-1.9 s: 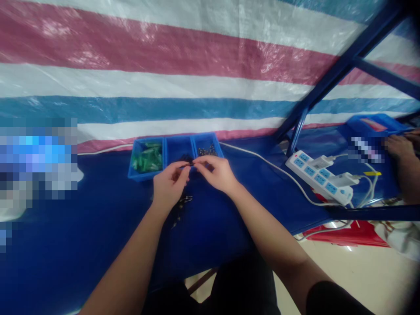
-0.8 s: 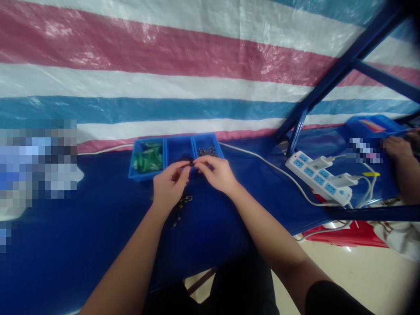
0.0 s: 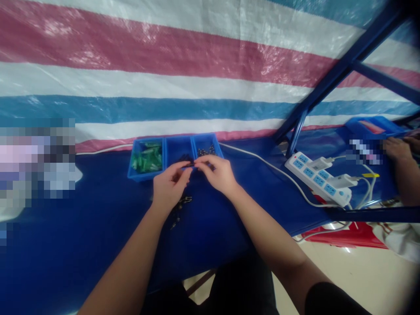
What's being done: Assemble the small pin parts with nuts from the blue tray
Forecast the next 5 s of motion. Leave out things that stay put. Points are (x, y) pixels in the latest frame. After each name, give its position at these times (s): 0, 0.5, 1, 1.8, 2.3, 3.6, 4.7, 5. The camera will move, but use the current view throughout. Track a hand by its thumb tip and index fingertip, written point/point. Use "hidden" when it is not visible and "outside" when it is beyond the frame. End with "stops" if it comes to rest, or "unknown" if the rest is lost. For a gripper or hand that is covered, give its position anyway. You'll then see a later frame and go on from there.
thin dark pin: (189, 165) (189, 166) (189, 165) (188, 165) (188, 165) (188, 165) (187, 167) (178, 161)
left hand: (190, 170)/(188, 163) (190, 171)/(189, 164) (189, 170)/(188, 164) (188, 169)/(187, 164) (189, 170)/(187, 163) (188, 170)/(187, 164) (188, 171)/(185, 164) (180, 165)/(177, 160)
right hand: (196, 164)/(194, 164) (197, 165)/(194, 164) (196, 165)/(194, 164) (195, 168)/(191, 166) (195, 167)/(191, 167) (196, 167)/(194, 164) (193, 170)/(191, 169) (194, 194)/(192, 193)

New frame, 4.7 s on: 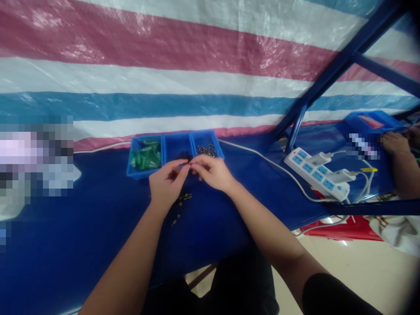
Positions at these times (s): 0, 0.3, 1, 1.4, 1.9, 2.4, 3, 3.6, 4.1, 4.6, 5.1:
thin dark pin: (186, 164) (177, 158) (180, 159) (189, 162) stops
small black and brass nut part: hidden hidden (189, 179) (192, 163) stops
left hand: (187, 167)/(185, 161) (179, 161)/(176, 157) (181, 163)/(179, 158) (186, 167)/(188, 161) stops
right hand: (192, 167)/(190, 166) (194, 191)/(191, 189) (192, 183)/(190, 183) (193, 166)/(193, 165) (195, 162)/(193, 160) (194, 162)/(193, 160) (196, 162)/(193, 159) (195, 162)/(192, 162) stops

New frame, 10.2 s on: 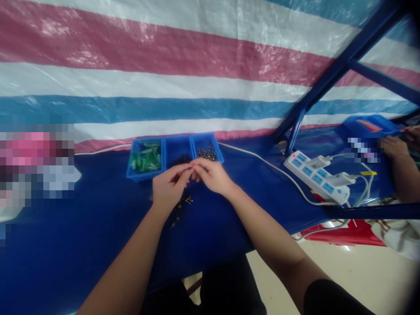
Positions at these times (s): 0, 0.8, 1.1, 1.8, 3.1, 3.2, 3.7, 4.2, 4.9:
thin dark pin: (189, 166) (177, 160) (178, 160) (179, 161) (186, 164) stops
small black and brass nut part: hidden hidden hidden (187, 175) (191, 163) stops
left hand: (189, 170)/(189, 165) (178, 162)/(176, 159) (179, 164)/(178, 160) (180, 164)/(180, 161) (185, 168)/(187, 168) (185, 168)/(187, 169) (187, 169)/(186, 165) stops
right hand: (194, 167)/(188, 169) (197, 192)/(189, 190) (197, 196)/(187, 193) (190, 178)/(188, 173) (190, 170)/(190, 164) stops

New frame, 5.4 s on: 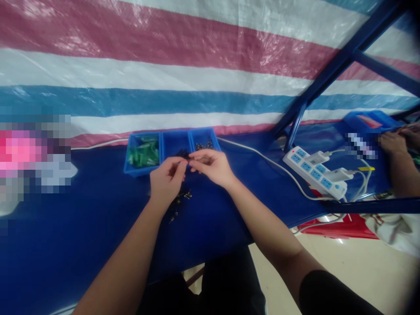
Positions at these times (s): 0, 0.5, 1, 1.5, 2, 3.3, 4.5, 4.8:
thin dark pin: (186, 159) (186, 159) (186, 160) (186, 160) (186, 159) (170, 157) (186, 160) (185, 160)
small black and brass nut part: hidden hidden hidden hidden hidden (185, 194) (189, 159) (187, 159)
left hand: (184, 164)/(185, 164) (185, 164)/(184, 158) (185, 164)/(185, 162) (185, 164)/(185, 162) (185, 165)/(186, 161) (174, 157)/(173, 160) (184, 164)/(184, 161) (182, 165)/(185, 162)
right hand: (188, 164)/(189, 157) (188, 163)/(189, 158) (188, 164)/(189, 159) (189, 164)/(190, 158) (189, 165)/(189, 158) (194, 194)/(186, 195) (190, 161)/(191, 159) (187, 168)/(187, 159)

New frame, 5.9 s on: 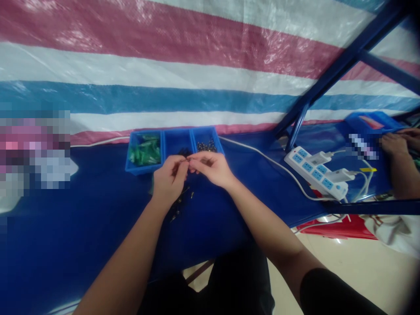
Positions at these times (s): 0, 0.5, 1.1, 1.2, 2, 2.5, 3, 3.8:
right hand: (189, 166)/(188, 162) (189, 166)/(187, 162) (186, 169)/(184, 162) (185, 171)/(183, 164) (189, 166)/(184, 160) (189, 168)/(184, 161) (189, 168)/(185, 163) (185, 168)/(179, 165)

